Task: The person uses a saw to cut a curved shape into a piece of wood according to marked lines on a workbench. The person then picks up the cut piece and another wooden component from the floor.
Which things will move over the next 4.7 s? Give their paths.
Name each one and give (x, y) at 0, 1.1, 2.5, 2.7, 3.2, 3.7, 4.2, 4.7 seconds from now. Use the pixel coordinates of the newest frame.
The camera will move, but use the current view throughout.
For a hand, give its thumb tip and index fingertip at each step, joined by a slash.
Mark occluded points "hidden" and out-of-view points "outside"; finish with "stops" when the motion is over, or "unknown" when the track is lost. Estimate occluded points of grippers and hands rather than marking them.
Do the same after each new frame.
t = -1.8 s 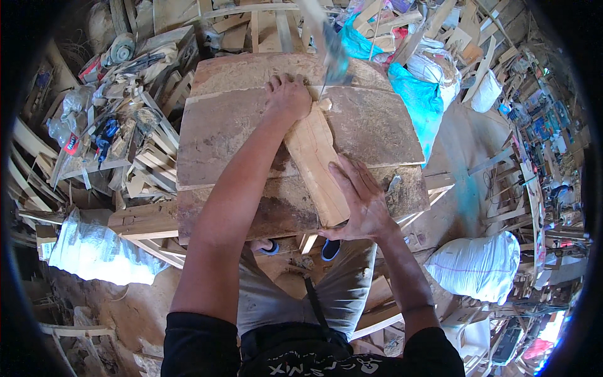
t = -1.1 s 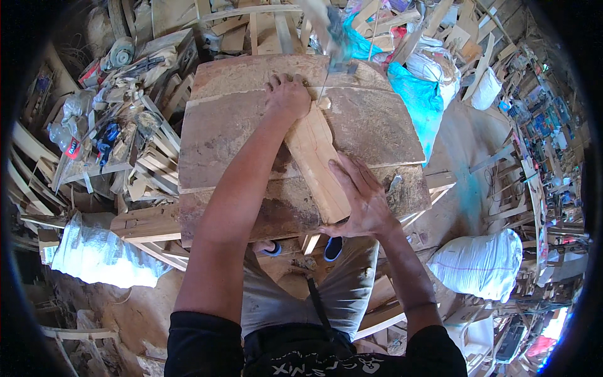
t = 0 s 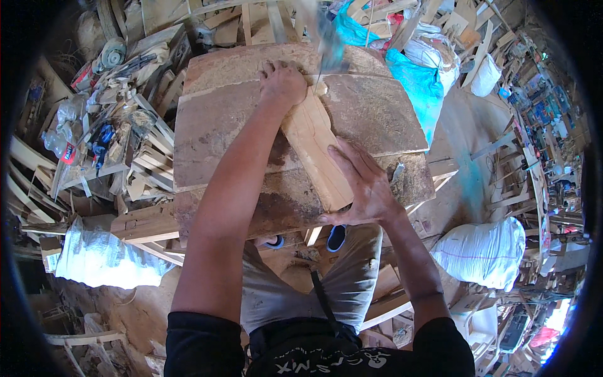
curved light wooden board: (316, 146) (312, 141) (312, 134) (312, 134) (311, 132) (309, 130) (307, 127) (305, 125)
left hand: (297, 79)/(288, 64) (294, 74)/(287, 65) (293, 70)/(288, 62) (294, 69)/(288, 59) (294, 69)/(289, 56) (292, 65)/(286, 57) stops
right hand: (324, 215)/(336, 148) (322, 210)/(333, 144) (320, 202)/(329, 137) (318, 203)/(330, 136) (317, 201)/(328, 133) (316, 198)/(326, 132) (314, 195)/(327, 130) (312, 192)/(325, 128)

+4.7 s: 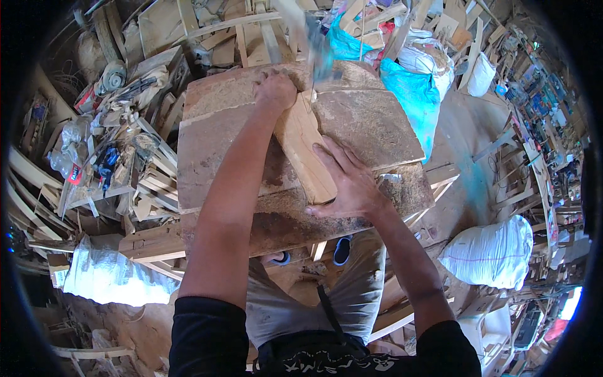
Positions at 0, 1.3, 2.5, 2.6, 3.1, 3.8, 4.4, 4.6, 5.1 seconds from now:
curved light wooden board: (302, 143) (299, 139) (297, 134) (298, 134) (298, 132) (301, 139) (305, 141) (305, 139) (304, 134)
left hand: (287, 82)/(281, 73) (285, 78)/(280, 71) (284, 76)/(278, 66) (284, 76)/(279, 67) (286, 75)/(281, 68) (300, 93)/(299, 81) (311, 94)/(302, 79) stops
right hand: (311, 209)/(321, 146) (304, 202)/(316, 141) (301, 196)/(314, 135) (301, 196)/(314, 135) (300, 193)/(313, 133) (311, 186)/(322, 138) (347, 172)/(344, 162) stops

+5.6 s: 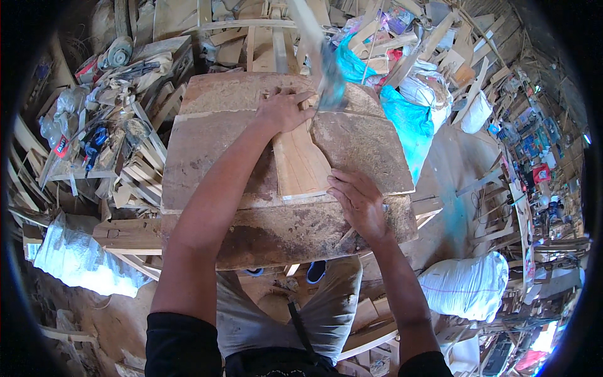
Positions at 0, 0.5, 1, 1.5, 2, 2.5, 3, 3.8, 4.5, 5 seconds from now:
curved light wooden board: (298, 151) (297, 149) (296, 146) (295, 142) (294, 139) (293, 137) (293, 134) (289, 133) (294, 131) (289, 128)
right hand: (334, 193)/(333, 182) (332, 191)/(332, 179) (330, 189)/(331, 178) (326, 187)/(327, 177) (324, 185)/(326, 175) (321, 183)/(323, 172) (321, 180)/(322, 171) (318, 178)/(318, 167) (320, 176)/(321, 165) (314, 174)/(315, 162)

